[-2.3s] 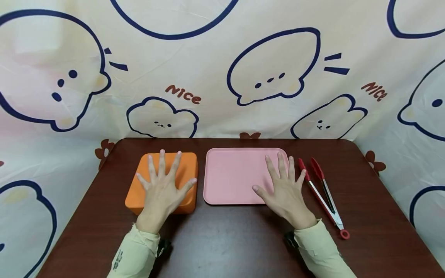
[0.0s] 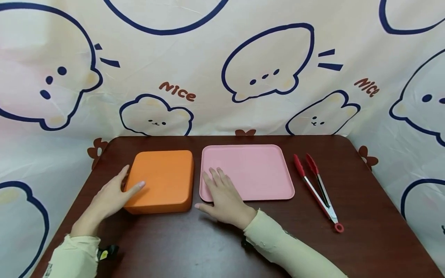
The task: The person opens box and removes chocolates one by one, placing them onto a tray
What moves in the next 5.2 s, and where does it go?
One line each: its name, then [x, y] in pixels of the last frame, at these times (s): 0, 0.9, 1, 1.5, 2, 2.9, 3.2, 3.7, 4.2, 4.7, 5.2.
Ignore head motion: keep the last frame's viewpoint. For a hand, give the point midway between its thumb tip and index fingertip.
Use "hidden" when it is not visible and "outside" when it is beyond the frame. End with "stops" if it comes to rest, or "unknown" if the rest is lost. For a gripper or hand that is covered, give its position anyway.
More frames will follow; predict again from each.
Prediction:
right hand: [194, 188] [183, 190] stops

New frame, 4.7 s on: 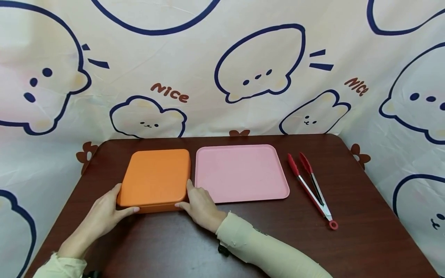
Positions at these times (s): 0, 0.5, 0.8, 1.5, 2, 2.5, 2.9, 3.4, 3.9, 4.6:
orange box lid: [156, 178] [156, 177] [157, 176] [157, 175] [156, 174] [157, 174] [157, 173] [158, 174] [159, 168] [162, 160]
left hand: [126, 195] [127, 193] [127, 193] [128, 194] [126, 194] [126, 190] [124, 183] [123, 183] [122, 176] [126, 172]
right hand: [176, 191] [178, 190] [178, 188] [179, 186] [179, 187] [180, 181] [181, 180] [182, 180] [183, 174] [189, 169]

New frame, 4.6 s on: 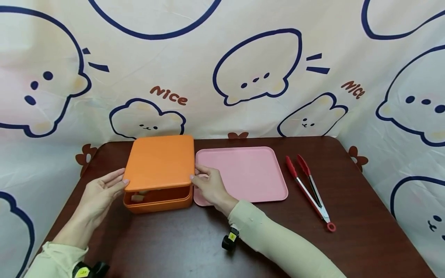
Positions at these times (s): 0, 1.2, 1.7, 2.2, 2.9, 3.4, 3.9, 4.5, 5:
orange box lid: [161, 162] [164, 197] [161, 225] [155, 245] [151, 233] stops
left hand: [124, 174] [125, 201] [121, 226] [115, 244] [119, 227] [118, 224] [116, 226] [116, 226] [118, 194]
right hand: [188, 171] [194, 200] [192, 222] [189, 243] [181, 231] [179, 227] [178, 227] [180, 228] [193, 219]

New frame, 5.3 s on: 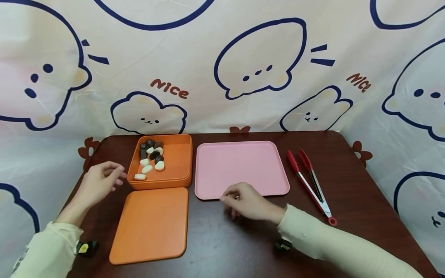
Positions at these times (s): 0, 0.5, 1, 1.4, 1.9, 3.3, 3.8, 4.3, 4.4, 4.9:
red and steel tongs: [311, 186] [311, 186] [311, 186] [311, 187] [315, 180] [302, 166] [276, 163] [250, 167] [245, 167] [226, 164]
left hand: [120, 167] [126, 150] [129, 149] [129, 149] [129, 150] [130, 150] [131, 151] [130, 150] [130, 150] [133, 153]
right hand: [216, 201] [262, 181] [293, 172] [305, 182] [312, 179] [295, 167] [267, 167] [242, 170] [237, 170] [218, 169]

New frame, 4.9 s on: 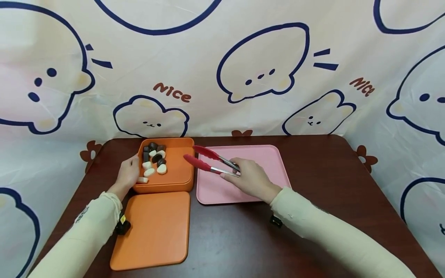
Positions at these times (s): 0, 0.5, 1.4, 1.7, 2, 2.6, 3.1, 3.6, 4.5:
red and steel tongs: [228, 168] [215, 167] [197, 167] [193, 168] [189, 168] [188, 168] [188, 168] [192, 168] [226, 164]
white heart-shaped chocolate: [162, 169] [162, 169] [162, 169] [162, 169] [162, 169] [162, 168] [161, 166] [159, 163] [189, 147]
right hand: [220, 173] [207, 173] [190, 172] [187, 173] [185, 173] [185, 167] [183, 170] [188, 169] [217, 168]

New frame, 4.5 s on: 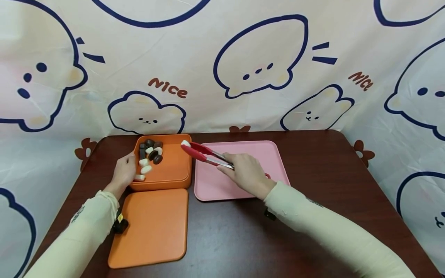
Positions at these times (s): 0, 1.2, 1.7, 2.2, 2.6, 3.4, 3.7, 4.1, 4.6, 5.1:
red and steel tongs: [224, 161] [235, 160] [239, 157] [239, 153] [234, 153] [214, 160] [195, 166] [184, 169] [175, 169] [175, 171]
white heart-shaped chocolate: [186, 144] hidden [211, 149] stops
right hand: [215, 165] [229, 165] [233, 163] [233, 159] [227, 158] [205, 165] [190, 170] [178, 175] [170, 175] [170, 176]

